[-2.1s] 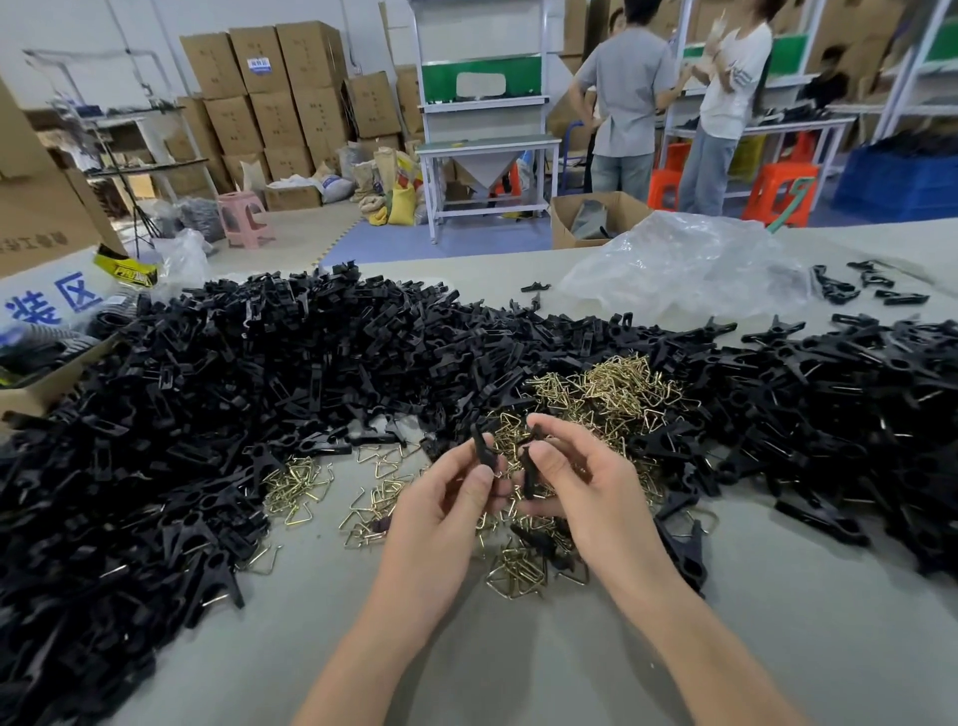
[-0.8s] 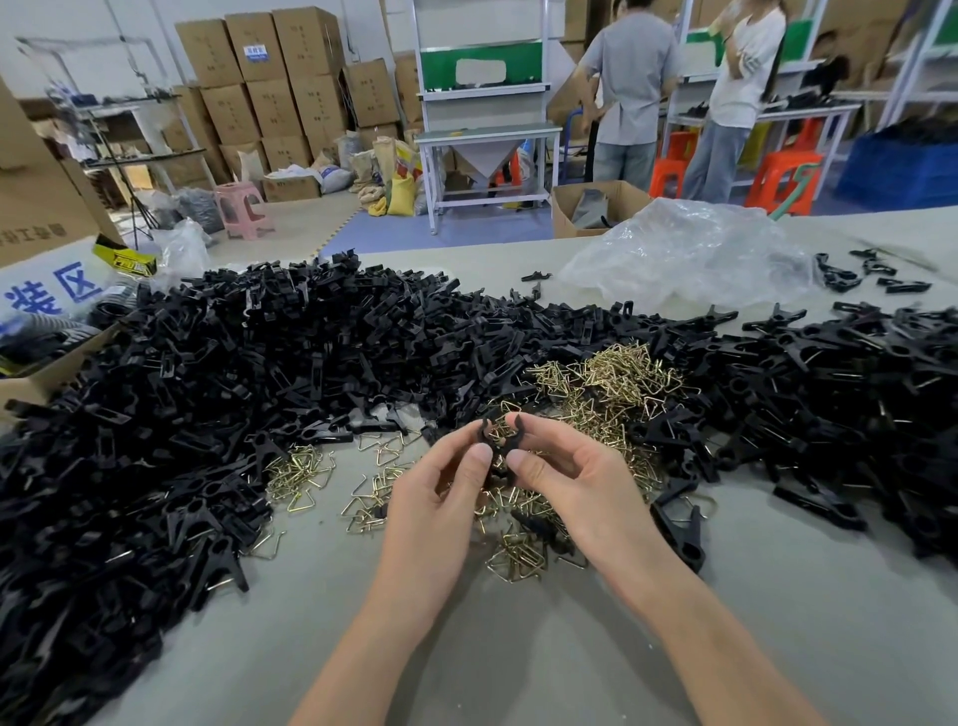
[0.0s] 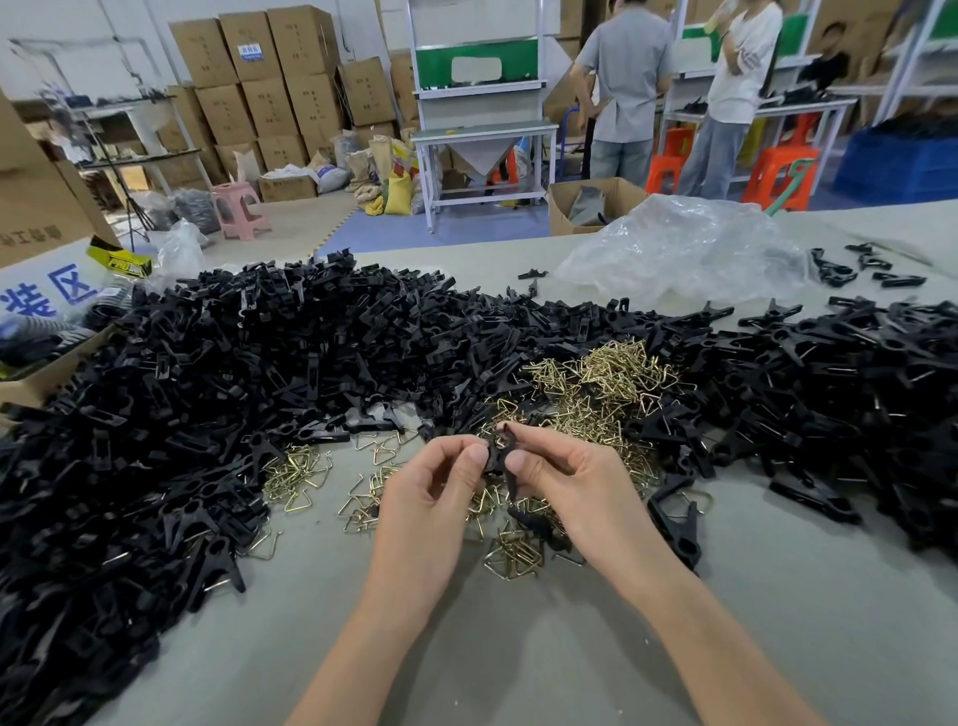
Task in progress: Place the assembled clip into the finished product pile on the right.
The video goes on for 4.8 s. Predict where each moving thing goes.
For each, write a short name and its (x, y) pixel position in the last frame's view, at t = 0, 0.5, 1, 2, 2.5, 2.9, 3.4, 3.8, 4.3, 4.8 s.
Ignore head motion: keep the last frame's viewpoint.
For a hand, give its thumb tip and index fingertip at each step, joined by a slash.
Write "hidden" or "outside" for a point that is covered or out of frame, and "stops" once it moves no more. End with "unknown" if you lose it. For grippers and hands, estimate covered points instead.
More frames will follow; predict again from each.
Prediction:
black plastic clip: (501, 454) (506, 453) (505, 455) (551, 417) (534, 421) (505, 445) (497, 450) (499, 450) (486, 457) (487, 499)
left hand: (480, 446)/(495, 449) (485, 454)/(500, 451) (484, 453)/(502, 448) (472, 481)/(479, 465) (431, 450)/(451, 426) (443, 440)/(454, 437) (459, 439)/(472, 448) (463, 439)/(477, 449) (460, 450)/(464, 423) (485, 429)/(520, 443)
right hand: (503, 455)/(496, 417) (504, 459)/(504, 408) (504, 461)/(503, 413) (549, 422)/(566, 407) (526, 439)/(556, 418) (499, 462)/(528, 439) (498, 467)/(517, 443) (503, 464)/(518, 436) (483, 481)/(502, 456) (461, 502)/(464, 489)

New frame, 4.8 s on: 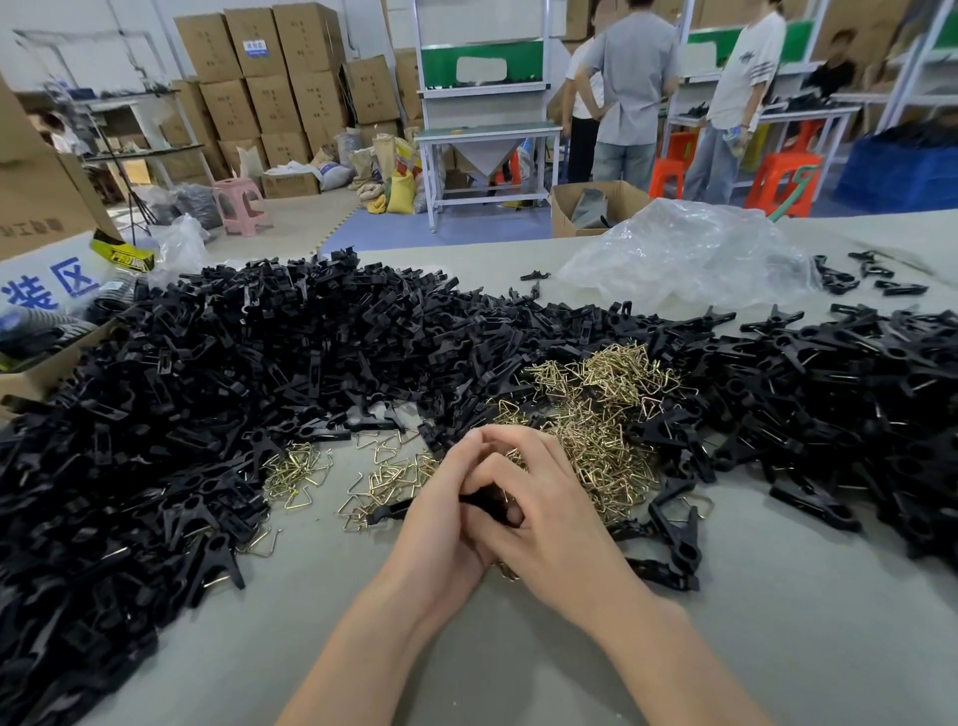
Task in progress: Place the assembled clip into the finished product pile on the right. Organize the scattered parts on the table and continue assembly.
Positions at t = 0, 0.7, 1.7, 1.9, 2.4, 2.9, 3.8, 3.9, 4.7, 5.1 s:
black plastic clip: (488, 501) (494, 511) (676, 354) hidden hidden hidden hidden hidden hidden hidden
left hand: (487, 431)/(521, 446) (504, 473)/(527, 467) (431, 445)/(456, 428) (439, 451)/(467, 436) (406, 458)/(361, 422) (402, 390)/(343, 350) (174, 466)/(125, 462) (156, 501)/(99, 511) (339, 484)/(321, 469) (251, 408)/(247, 414)
right hand: (462, 505)/(465, 492) (457, 519)/(471, 501) (678, 368)/(693, 353) (907, 276)/(858, 303) (474, 463)/(477, 422) (456, 453)/(480, 398) (431, 455)/(426, 427) (414, 474)/(405, 437) (427, 484)/(410, 460) (444, 485)/(422, 461)

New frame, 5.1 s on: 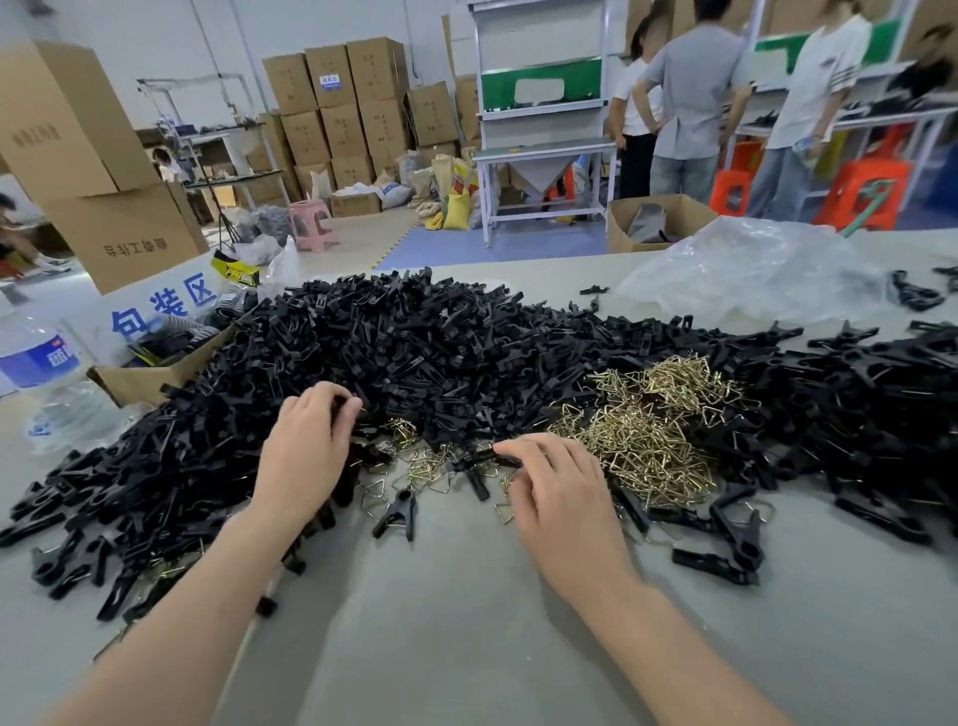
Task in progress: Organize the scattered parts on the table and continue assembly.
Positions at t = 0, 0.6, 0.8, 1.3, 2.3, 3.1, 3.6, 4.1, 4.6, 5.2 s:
black plastic clip: hidden hidden hidden (598, 452) (585, 439) (586, 443) (590, 445) (586, 451) (628, 419) (612, 425)
left hand: (356, 400)/(350, 405) (363, 379)/(358, 385) (363, 384)/(365, 391) (579, 427)/(595, 431) (547, 442)/(558, 411) (567, 448)/(575, 431) (567, 448)/(583, 435) (554, 444)/(576, 422) (588, 489)/(572, 466) (537, 430)/(549, 430)
right hand: (522, 472)/(501, 451) (605, 464)/(578, 440) (610, 459)/(585, 437) (568, 456)/(546, 457) (561, 458)/(558, 431) (570, 458)/(570, 414) (569, 462)/(573, 411) (580, 446)/(581, 427) (622, 423)/(637, 407) (598, 436)/(616, 416)

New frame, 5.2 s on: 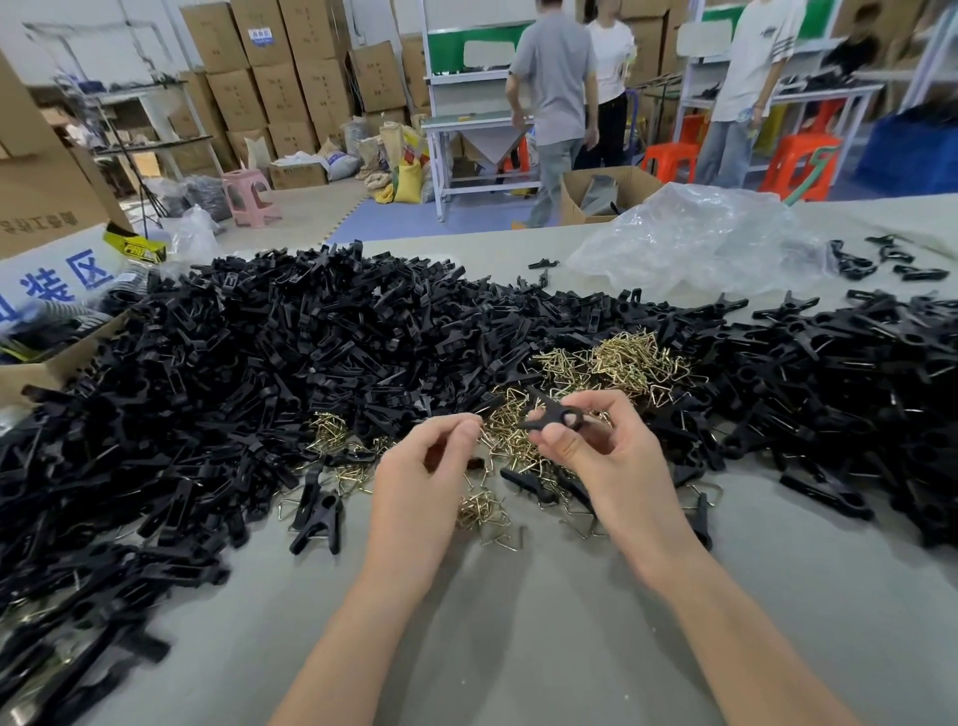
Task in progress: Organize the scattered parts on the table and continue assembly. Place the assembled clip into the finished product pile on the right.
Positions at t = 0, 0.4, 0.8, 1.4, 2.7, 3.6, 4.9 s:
black plastic clip: (554, 415) (519, 439) (517, 443) (511, 445) (526, 489) (515, 463) hidden
left hand: (473, 424)/(486, 423) (479, 424)/(498, 426) (480, 426)/(497, 431) (488, 432)/(510, 435) (473, 426)/(519, 439) (457, 421)/(493, 402) (459, 445)/(436, 416)
right hand: (539, 427)/(558, 404) (512, 457)/(523, 427) (508, 463)/(521, 427) (504, 473)/(518, 439) (490, 494)/(482, 485) (502, 457)/(496, 442) (510, 466)/(512, 436)

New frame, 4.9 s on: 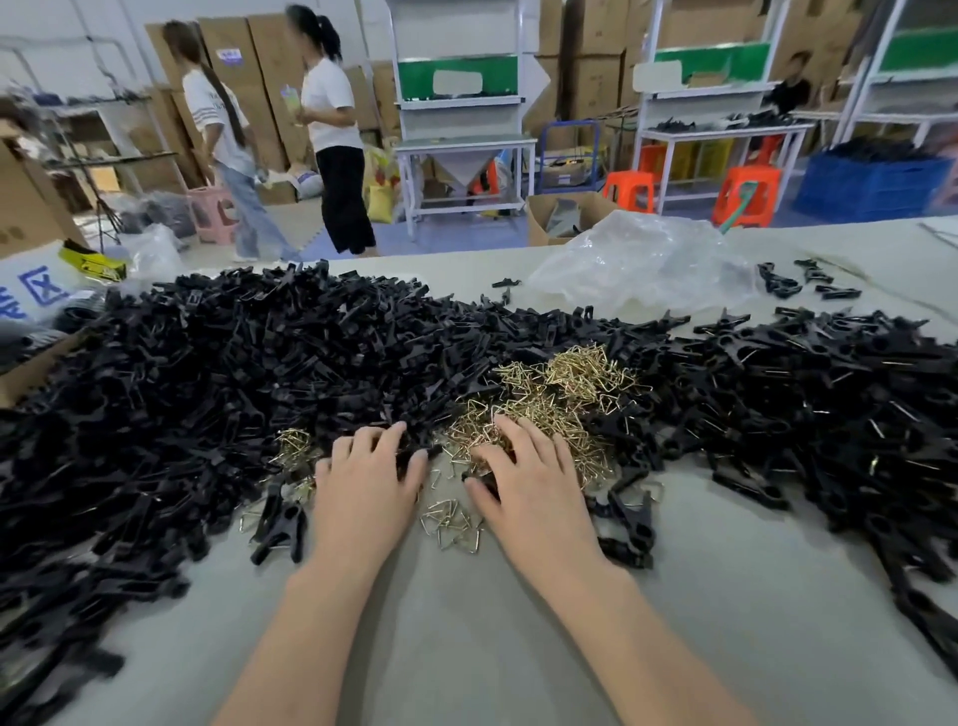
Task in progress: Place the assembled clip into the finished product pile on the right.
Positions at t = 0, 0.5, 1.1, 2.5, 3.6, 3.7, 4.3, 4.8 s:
black plastic clip: (482, 482) (493, 486) (497, 429) (501, 430) (475, 442) (477, 440) (513, 418) (497, 437)
black plastic clip half: hidden (398, 445) (422, 434) (440, 440) hidden hidden hidden hidden
left hand: (422, 453)/(400, 427) (403, 443)/(404, 434) (414, 427)/(427, 392) (449, 435)/(470, 418) (464, 451)/(473, 435) (456, 449)/(465, 422) (471, 461)/(467, 465) (440, 436)/(446, 435)
right hand: (469, 471)/(472, 443) (475, 492)/(475, 473) (504, 429)/(486, 411) (496, 445)/(497, 396) (479, 469)/(477, 443) (479, 466)/(479, 440) (508, 436)/(514, 401) (492, 454)/(488, 418)

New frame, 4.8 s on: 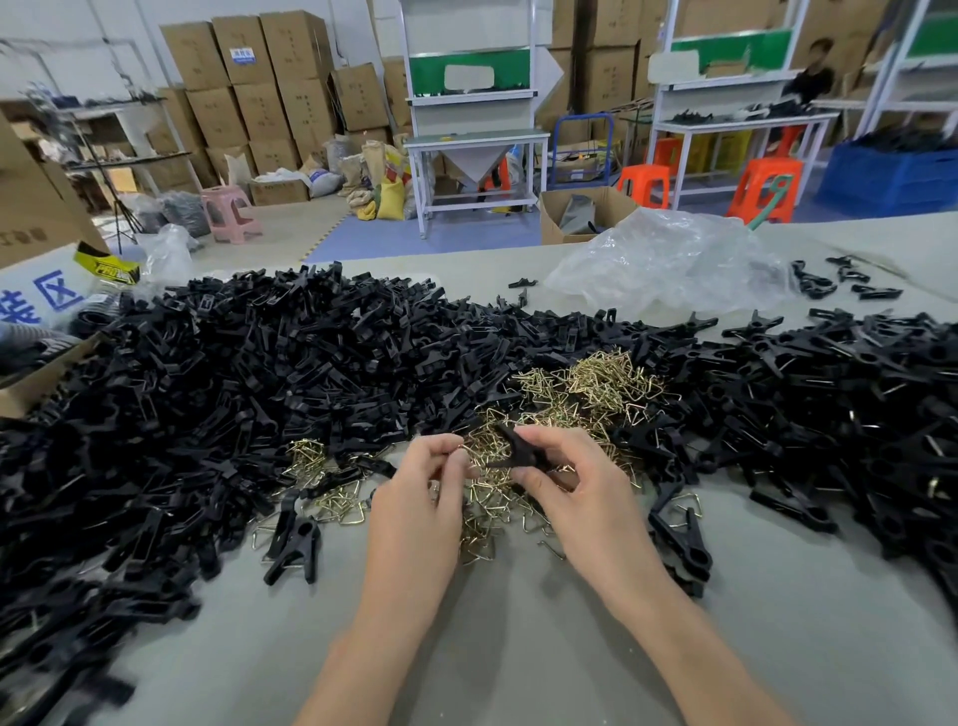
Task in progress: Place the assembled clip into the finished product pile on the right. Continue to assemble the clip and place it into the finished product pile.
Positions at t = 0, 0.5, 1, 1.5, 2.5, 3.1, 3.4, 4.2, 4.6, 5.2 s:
black plastic clip: (519, 452) (506, 465) (495, 477) (507, 489) (474, 500) (472, 501) (532, 480) hidden hidden hidden
black plastic clip half: hidden hidden hidden hidden hidden hidden hidden (479, 497) (485, 495) (504, 449)
black plastic clip half: hidden hidden hidden hidden hidden hidden hidden hidden (402, 476) (424, 471)
left hand: (459, 451)/(465, 450) (467, 452)/(476, 455) (465, 461)/(467, 431) (495, 460)/(526, 459) (455, 471)/(479, 446) (448, 441)/(491, 461) (456, 443)/(501, 433) (406, 492)/(366, 453) (419, 479)/(405, 461) (439, 466)/(438, 468)
right hand: (514, 470)/(510, 433) (503, 482)/(492, 441) (498, 492)/(489, 451) (480, 512)/(479, 452) (456, 535)/(466, 418) (462, 531)/(453, 431) (503, 487)/(503, 454) (474, 503)/(486, 448) (475, 489)/(473, 470) (498, 457)/(492, 424)

